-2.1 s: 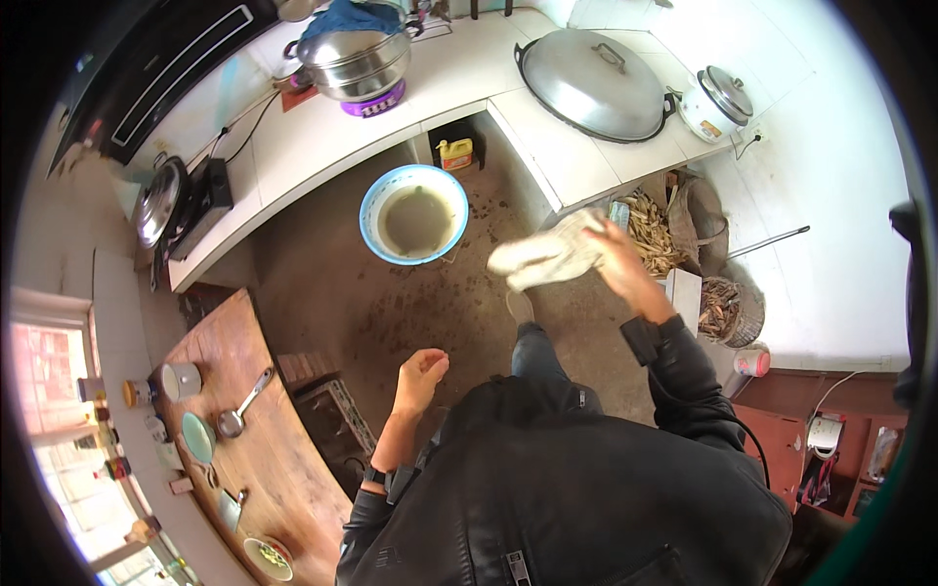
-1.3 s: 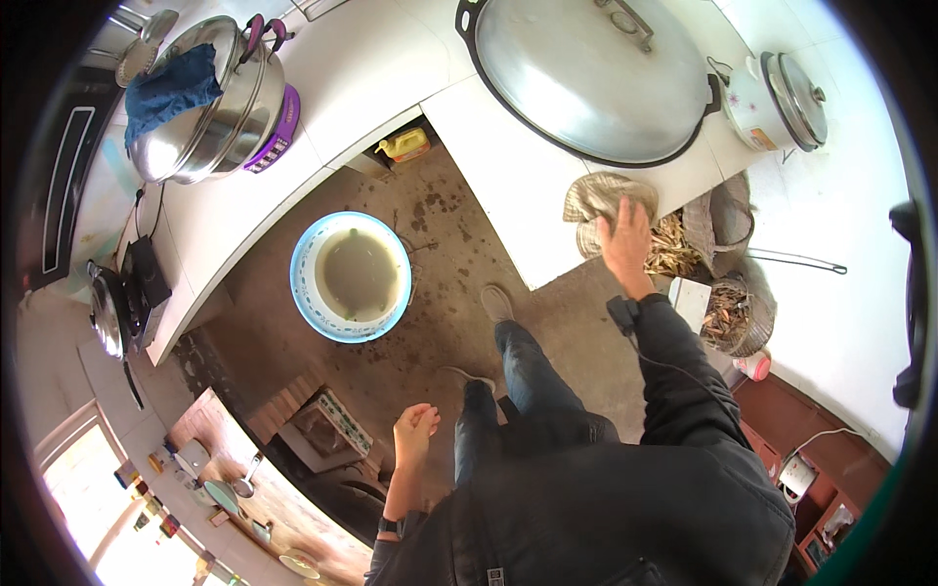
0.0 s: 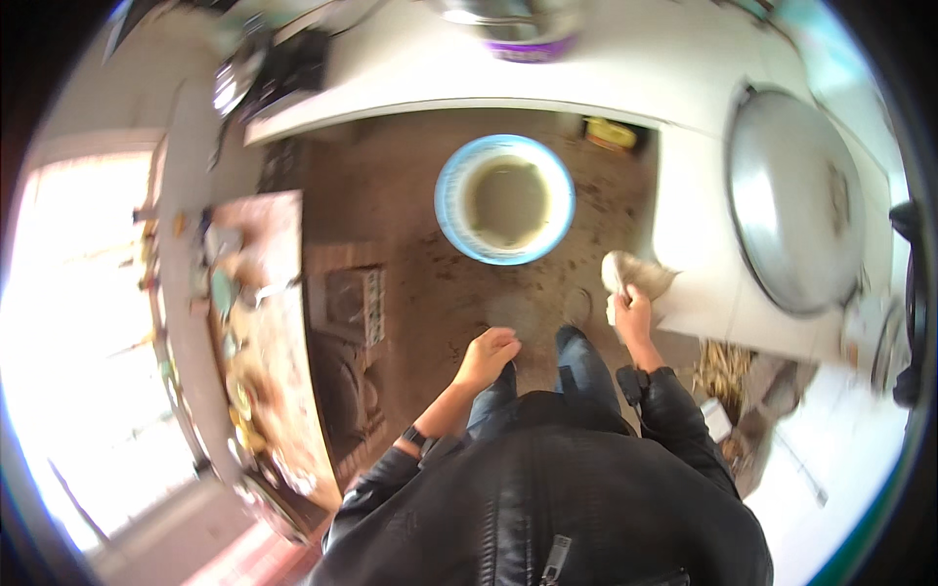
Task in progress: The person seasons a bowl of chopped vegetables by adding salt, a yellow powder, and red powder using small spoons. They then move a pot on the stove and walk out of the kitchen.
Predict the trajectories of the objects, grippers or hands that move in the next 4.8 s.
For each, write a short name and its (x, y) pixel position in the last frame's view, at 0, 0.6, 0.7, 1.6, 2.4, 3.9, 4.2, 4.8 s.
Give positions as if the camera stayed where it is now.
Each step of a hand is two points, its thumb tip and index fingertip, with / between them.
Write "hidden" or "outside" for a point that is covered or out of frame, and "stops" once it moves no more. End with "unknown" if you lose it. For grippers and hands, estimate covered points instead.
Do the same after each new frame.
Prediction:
beige checked dishcloth: (635, 275) (230, 487) (220, 492) (220, 345) (213, 348) (262, 398) hidden hidden
metal ladle with dark handle: (268, 292) (268, 292) (268, 292) (268, 292) (283, 276) (640, 524) (711, 500) (854, 486)
left hand: (517, 344)/(514, 333) (337, 394)/(324, 360) (316, 403)/(313, 375) (285, 386)/(292, 382) (288, 348)/(278, 340) (495, 394)/(498, 383) (637, 382)/(639, 372) (825, 357)/(824, 348)
right hand: (617, 294)/(620, 286) (339, 368)/(349, 365) (322, 388)/(322, 385) (300, 323)/(295, 323) (301, 280)/(302, 271) (604, 515)/(600, 518) (669, 500)/(660, 504) (833, 482)/(824, 485)

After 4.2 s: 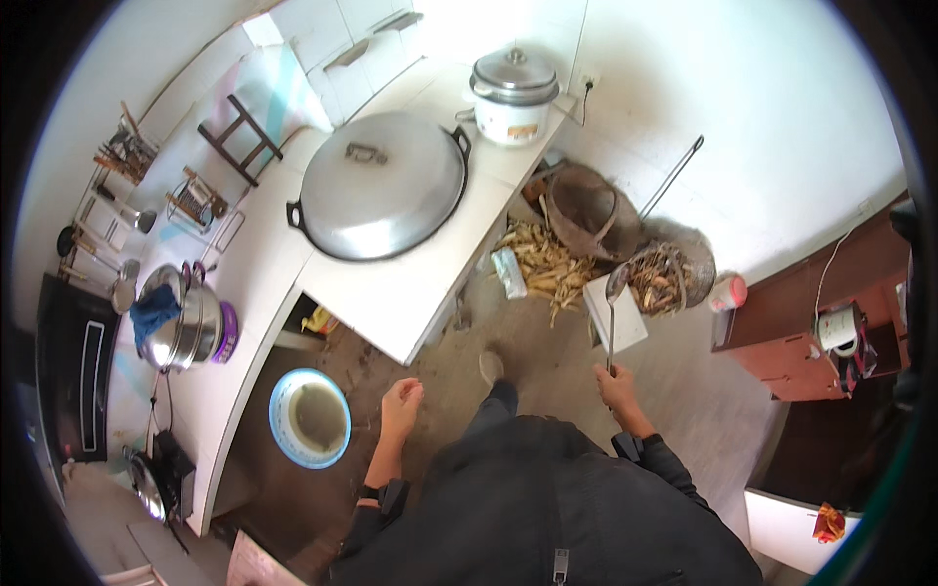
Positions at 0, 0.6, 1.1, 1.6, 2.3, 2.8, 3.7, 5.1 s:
metal ladle with dark handle: (611, 316) (636, 104) (551, 46) (531, 45) (524, 45) (520, 20) (537, 12) (526, 42)
steel steamer pot with lid: (514, 75) (514, 75) (514, 75) (512, 81) (513, 77) (503, 51) (506, 38) (512, 76)
left hand: (418, 389)/(418, 384) (461, 186)/(460, 186) (471, 106)/(465, 112) (476, 99)/(469, 105) (474, 96)/(474, 99) (460, 64)/(459, 69) (470, 41)/(465, 48) (476, 88)/(474, 92)
right hand: (597, 370)/(601, 380) (628, 141)/(630, 154) (560, 70)/(560, 76) (544, 70)/(544, 70) (542, 65)/(543, 70) (536, 38)/(536, 44) (544, 23)/(542, 30) (541, 55)/(541, 62)

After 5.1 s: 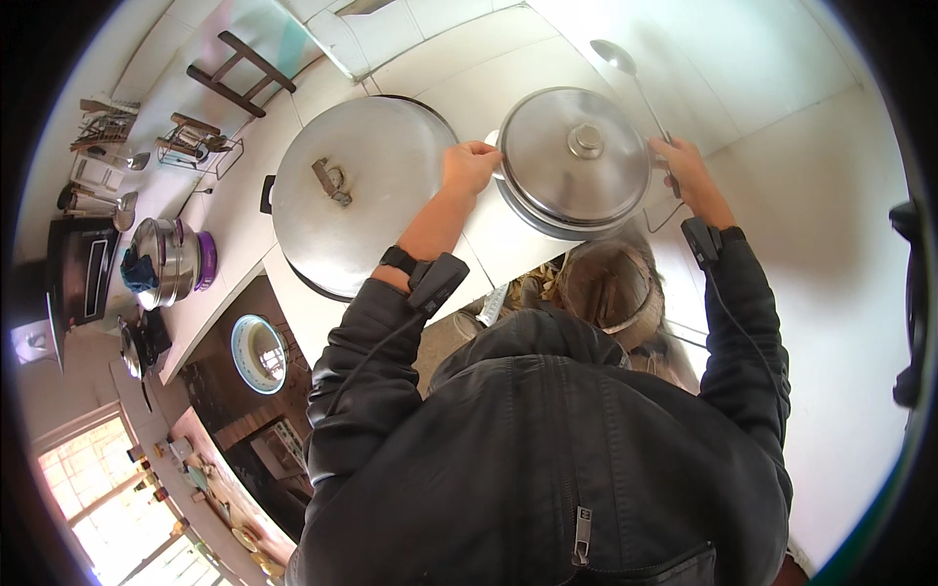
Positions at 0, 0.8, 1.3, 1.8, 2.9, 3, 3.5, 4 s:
metal ladle with dark handle: (645, 100) (645, 103) (681, 118) (581, 191) (254, 430) (237, 436) (226, 470) (221, 492)
left hand: (501, 155)/(498, 155) (494, 158)/(495, 162) (483, 172)/(474, 164) (412, 323)/(421, 326) (332, 496)/(338, 490) (322, 510)/(328, 505) (308, 527)/(313, 522) (271, 531)/(275, 532)
right hand: (652, 139)/(649, 144) (651, 147)/(649, 150) (674, 167)/(672, 167) (592, 240)/(588, 233) (295, 414)/(294, 407) (268, 420)/(267, 413) (238, 454)/(235, 448) (227, 477)/(224, 472)

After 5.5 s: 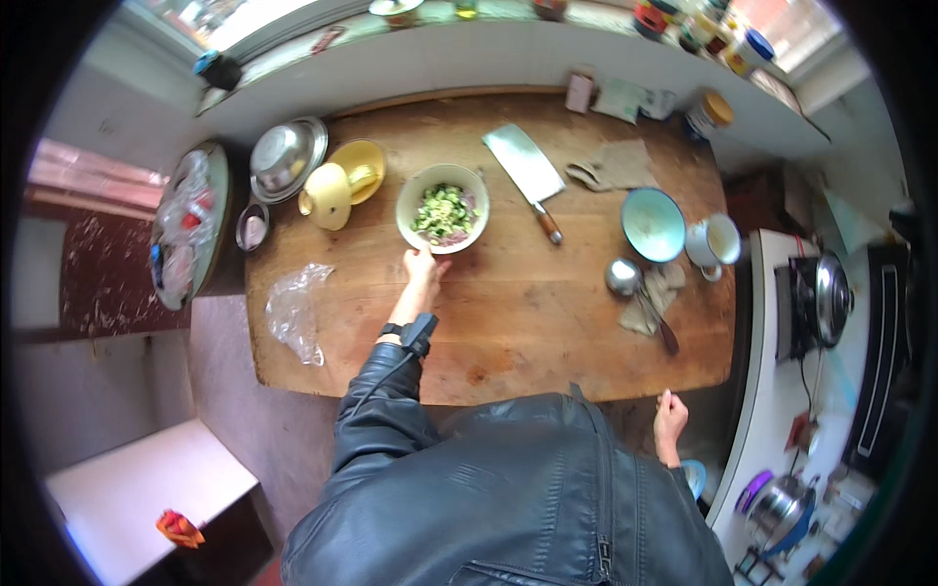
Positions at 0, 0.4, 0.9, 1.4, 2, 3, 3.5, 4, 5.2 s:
bowl of chopped vegetables: (443, 209) (463, 258) (482, 324) (493, 313) stops
blue and white salt bag: (658, 104) (658, 104) (658, 104) (652, 109) (694, 116) (587, 346) (578, 343) (554, 341) (541, 342)
left hand: (425, 239)/(425, 243) (445, 298)/(446, 288) (459, 365)/(460, 365) (448, 378)/(451, 378) (475, 317)/(476, 317) (560, 328)/(568, 329) (571, 352)/(567, 327) (527, 337)/(542, 325) (528, 336)/(534, 334)
right hand: (667, 391)/(661, 402) (673, 319)/(663, 331) (665, 148)/(665, 151) (662, 112)/(671, 111) (688, 132)/(687, 128) (611, 338)/(603, 328) (604, 330)/(589, 322) (579, 320)/(564, 321) (554, 328)/(549, 327)

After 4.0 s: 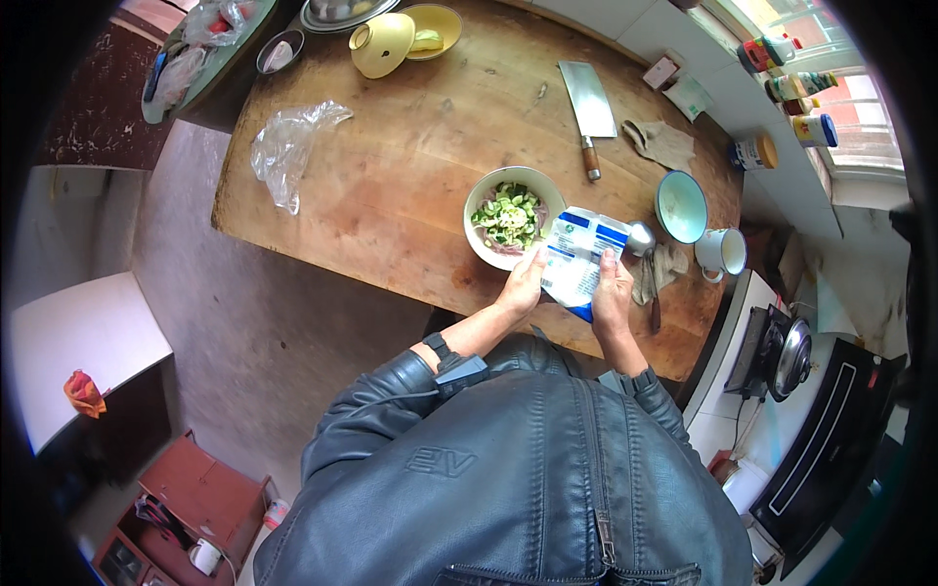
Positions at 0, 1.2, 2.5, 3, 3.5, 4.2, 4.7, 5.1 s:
blue and white salt bag: (582, 259) (563, 257) (565, 261) (565, 262) (565, 261) (555, 261) stops
left hand: (545, 249)/(559, 246) (543, 251)/(547, 252) (545, 243)/(549, 245) (546, 244)/(550, 253) (538, 252)/(543, 258) (530, 248)/(542, 252) stops
right hand: (609, 251)/(588, 249) (575, 252)/(567, 250) (576, 267)/(568, 256) (581, 262)/(570, 255) (593, 247)/(578, 243) (578, 244)/(566, 242) (574, 234)/(561, 237) (574, 235)/(561, 237)

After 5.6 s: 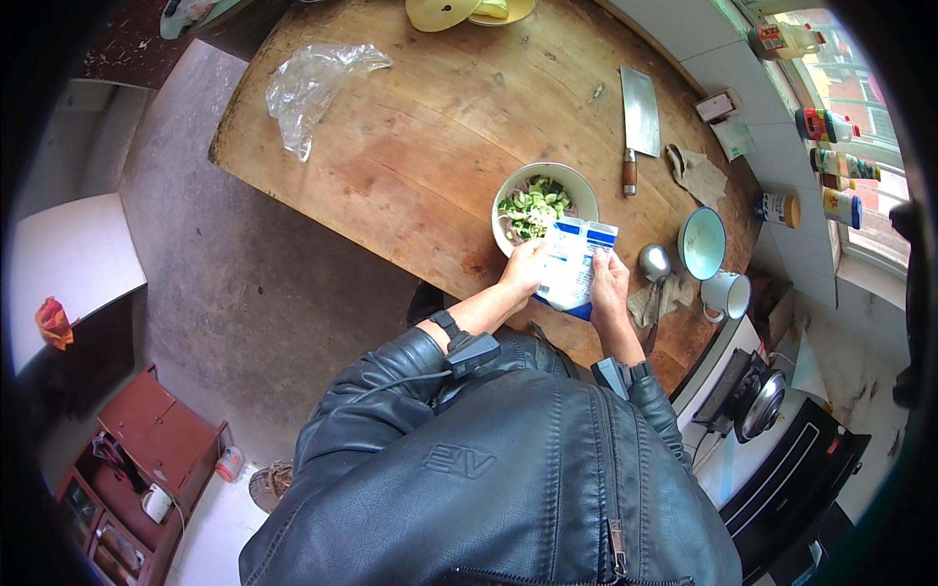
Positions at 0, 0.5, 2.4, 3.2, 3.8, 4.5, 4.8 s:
blue and white salt bag: (575, 265) (575, 267) (576, 267) (575, 268) (586, 274) (626, 271) (635, 258)
left hand: (549, 242)/(561, 247) (549, 236)/(564, 244) (550, 243)/(560, 253) (551, 244)/(557, 254) (567, 292)/(572, 270) (603, 283)/(615, 260) (614, 267)/(624, 250)
right hand: (598, 248)/(585, 246) (598, 247)/(585, 245) (598, 251)/(584, 248) (597, 254)/(584, 251) (612, 277)/(601, 258) (641, 283)/(644, 271) (644, 272)/(645, 259)

